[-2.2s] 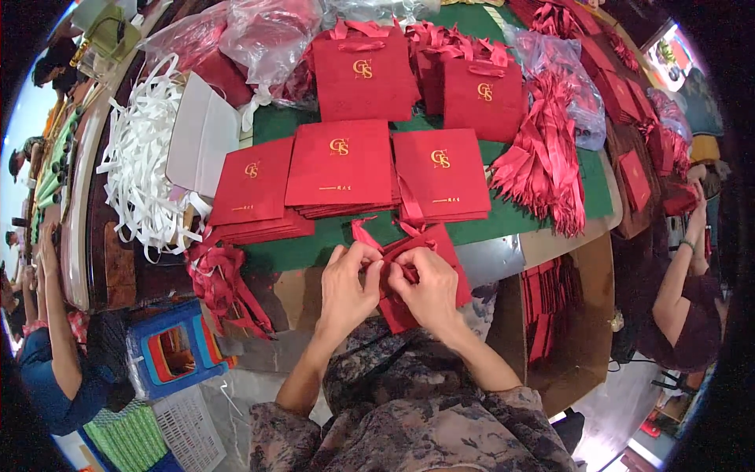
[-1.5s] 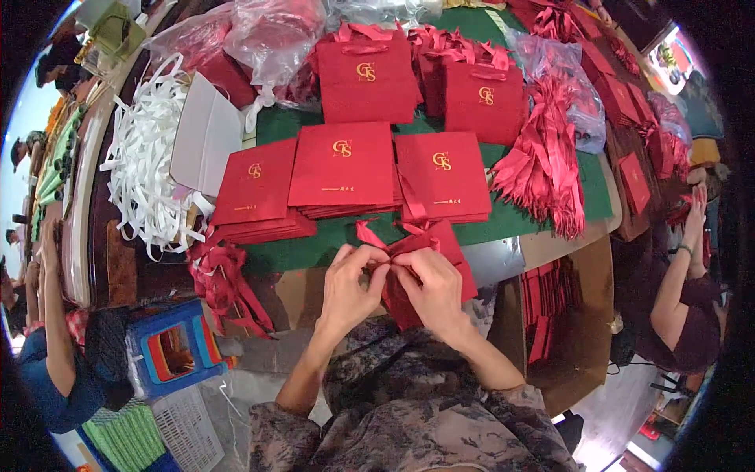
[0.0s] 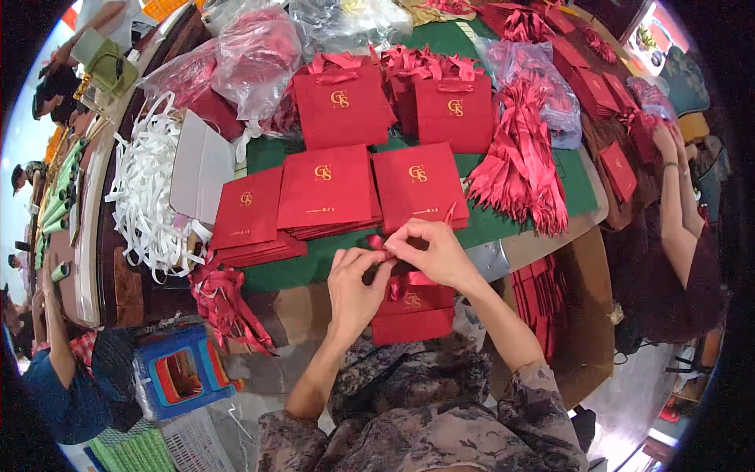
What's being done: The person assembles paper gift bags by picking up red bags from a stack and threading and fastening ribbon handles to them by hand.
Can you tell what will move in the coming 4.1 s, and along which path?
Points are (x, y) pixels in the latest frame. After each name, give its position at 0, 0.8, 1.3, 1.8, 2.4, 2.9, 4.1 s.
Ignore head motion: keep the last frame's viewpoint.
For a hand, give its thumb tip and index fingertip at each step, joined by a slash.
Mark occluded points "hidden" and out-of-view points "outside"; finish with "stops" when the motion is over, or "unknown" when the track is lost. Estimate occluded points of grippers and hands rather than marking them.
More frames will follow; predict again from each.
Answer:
red paper gift bag with gold logo: (413, 304) (410, 302) (408, 302) (411, 290) (414, 307) (418, 266) (448, 119)
red satin ribbon: (407, 274) (418, 270) (418, 270) (416, 242) (422, 226) (424, 219) (449, 92)
left hand: (388, 265)/(380, 258) (400, 258)/(396, 254) (403, 260)/(400, 251) (410, 299)/(381, 259) (414, 316)/(391, 277) (419, 274)/(387, 238) (397, 263)/(375, 229)
right hand: (393, 244)/(394, 244) (412, 246)/(408, 239) (408, 249)/(406, 246) (429, 219)/(427, 220) (433, 195)/(433, 192) (452, 245)/(452, 220) (458, 201)/(470, 189)

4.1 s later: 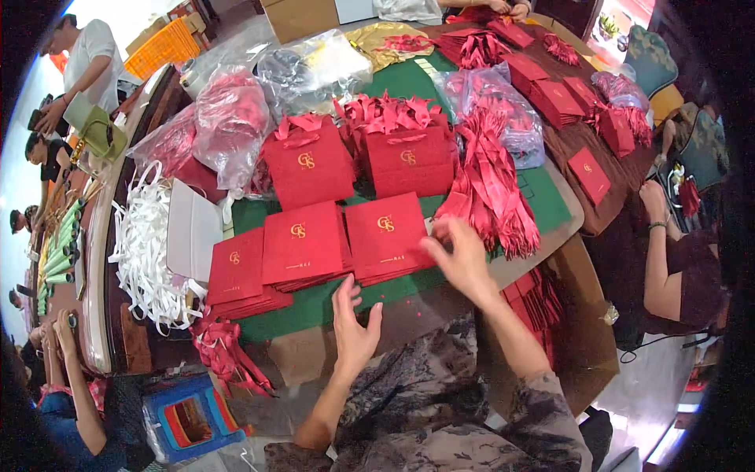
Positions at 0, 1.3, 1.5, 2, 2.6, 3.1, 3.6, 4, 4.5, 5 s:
red paper gift bag with gold logo: (388, 235) (397, 309) (397, 310) (395, 308) (401, 311) (402, 315) stops
red satin ribbon: hidden hidden (473, 243) (444, 275) (457, 261) stops
left hand: (377, 305)/(352, 277) (388, 360)/(387, 339) (391, 342)/(389, 323) (429, 332)/(422, 318) (399, 296)/(390, 270) (400, 296)/(397, 286) (396, 295)/(397, 283) stops
right hand: (427, 241)/(437, 227) (463, 250)/(463, 241) (472, 278)/(472, 272) (429, 330)/(424, 316) (418, 289)/(421, 282) (416, 292)/(421, 286) stops

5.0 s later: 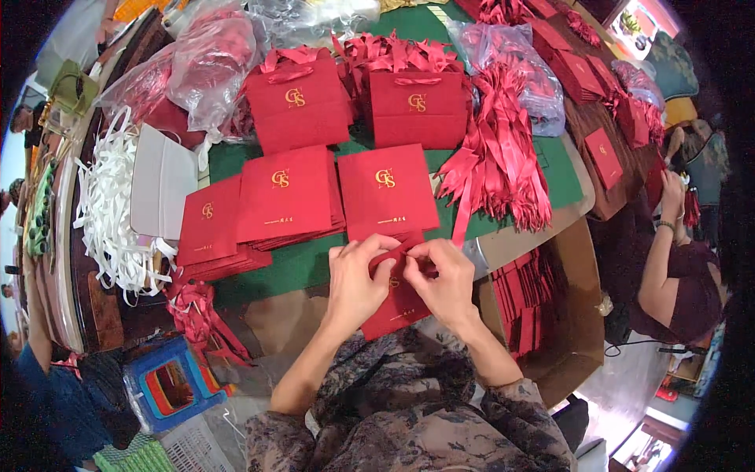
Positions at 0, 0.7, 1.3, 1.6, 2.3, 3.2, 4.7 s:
red paper gift bag with gold logo: (396, 288) (399, 289) (394, 304) (391, 305) (387, 302) (388, 291) (382, 290)
red satin ribbon: (461, 225) (461, 223) (462, 220) (462, 221) (410, 278) (430, 285) (389, 256)
left hand: (388, 261)/(391, 246) (395, 260)/(392, 250) (408, 285)/(406, 277) (406, 288)/(409, 284) (387, 269)/(379, 262) (394, 275)/(393, 270) (345, 268)/(344, 251)
right hand: (412, 260)/(417, 255) (410, 260)/(416, 256) (414, 268)/(413, 262) (410, 272)/(409, 267) (430, 270)/(438, 258) (457, 295)/(465, 290) (380, 282)/(380, 272)

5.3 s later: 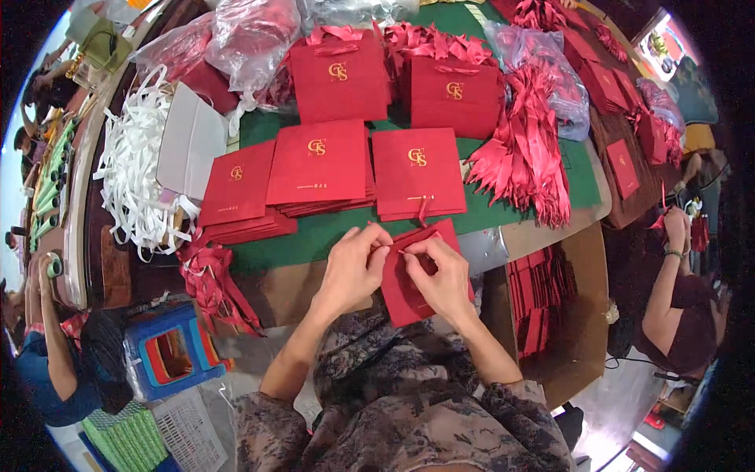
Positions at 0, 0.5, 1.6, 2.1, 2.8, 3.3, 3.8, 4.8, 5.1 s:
red paper gift bag with gold logo: (422, 274) (426, 274) (426, 285) (421, 280) (414, 287) (416, 291) (411, 288) (422, 289) (415, 293)
red satin ribbon: (415, 240) (417, 241) (430, 272) (416, 265) (418, 252) (420, 253) (417, 255) (434, 208) (430, 212)
left hand: (384, 249)/(384, 242) (390, 250)/(387, 245) (410, 262)/(408, 253) (406, 256)/(402, 250) (389, 232)/(388, 222) (402, 234)/(401, 229) (412, 238)/(408, 235) (420, 299)/(411, 268) (413, 303)/(406, 277)
right hand: (411, 257)/(413, 250) (411, 259)/(415, 253) (420, 248)/(425, 245) (411, 243)/(414, 245) (419, 216)/(434, 222) (421, 222)/(418, 218) (422, 224)/(414, 218) (454, 160)/(446, 161) (448, 167)/(443, 167)

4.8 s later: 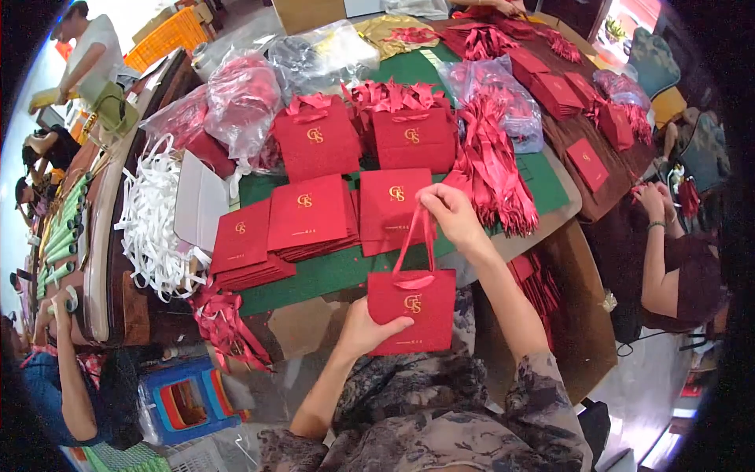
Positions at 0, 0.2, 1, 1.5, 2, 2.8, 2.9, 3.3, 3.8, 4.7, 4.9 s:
red paper gift bag with gold logo: (412, 312) (407, 316) (381, 305) (391, 293) (400, 292) (406, 297) (406, 297) (410, 298) (407, 298) (401, 300) (403, 304)
red satin ribbon: (413, 240) (411, 244) (400, 242) (384, 242) (380, 237) (380, 239) (380, 238) (382, 243) (379, 242) (381, 244) (384, 247)
red satin ribbon: hidden hidden hidden hidden hidden (454, 234) (455, 234) (457, 234) (460, 234) (460, 232) (419, 273)
left hand: (412, 320)/(401, 295) (406, 325)/(398, 304) (388, 329)/(368, 291) (398, 337)/(391, 297) (409, 330)/(398, 296) (406, 278)/(398, 256) (405, 278)/(398, 257) (407, 275)/(404, 266) (400, 272)/(399, 265) (406, 281)/(404, 276) (410, 286)/(407, 280)
right hand: (423, 195)/(417, 198) (420, 202)/(417, 203) (380, 266)/(388, 262) (421, 250)/(414, 247) (472, 229)/(469, 222) (422, 274)/(425, 267) (421, 274)/(424, 267) (420, 275)/(423, 268) (418, 276)/(423, 266) (406, 269)/(407, 267) (412, 237)/(414, 238)

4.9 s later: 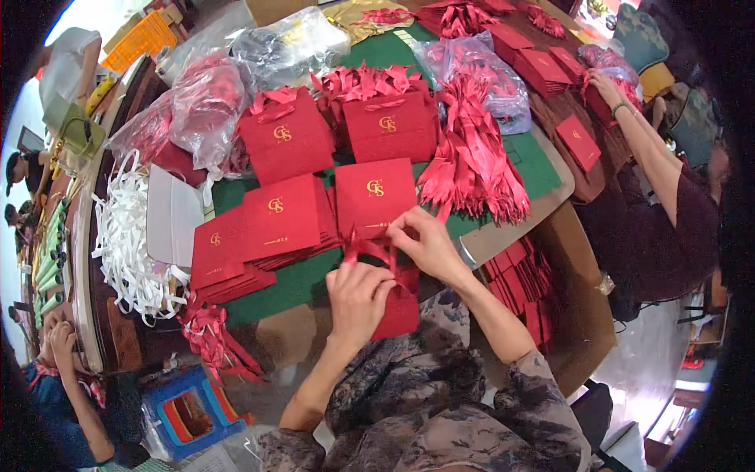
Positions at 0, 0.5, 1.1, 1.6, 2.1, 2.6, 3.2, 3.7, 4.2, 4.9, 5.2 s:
red paper gift bag with gold logo: (389, 303) (376, 292) (377, 292) (362, 291) (362, 291) (368, 294) (371, 296) (385, 289) (382, 303) (382, 311) (378, 309)
red satin ribbon: (363, 247) (350, 235) (349, 234) (348, 240) (348, 240) (350, 240) stops
red satin ribbon: (403, 269) (402, 276) (412, 281) (411, 285) (411, 290) (366, 276) (356, 270) (360, 270) (381, 315) (385, 319) (375, 312)
left hand: (395, 285)/(390, 279) (367, 261)/(356, 255) (365, 258)/(357, 248) (391, 294)/(395, 277) (411, 295)/(408, 285) (339, 286)/(325, 267) (343, 288)/(338, 280) (340, 283)/(341, 278) (364, 293)/(358, 284) (365, 294)/(355, 290) (359, 288)/(347, 284)
right hand: (393, 232)/(395, 232) (426, 294)/(429, 282) (447, 309)/(455, 301) (431, 286)/(434, 275) (418, 296)/(419, 282) (388, 284)/(382, 275) (357, 286)/(362, 281) (355, 287)/(361, 279) (365, 279)/(371, 274) (367, 286)/(370, 285) (358, 267)/(362, 266)

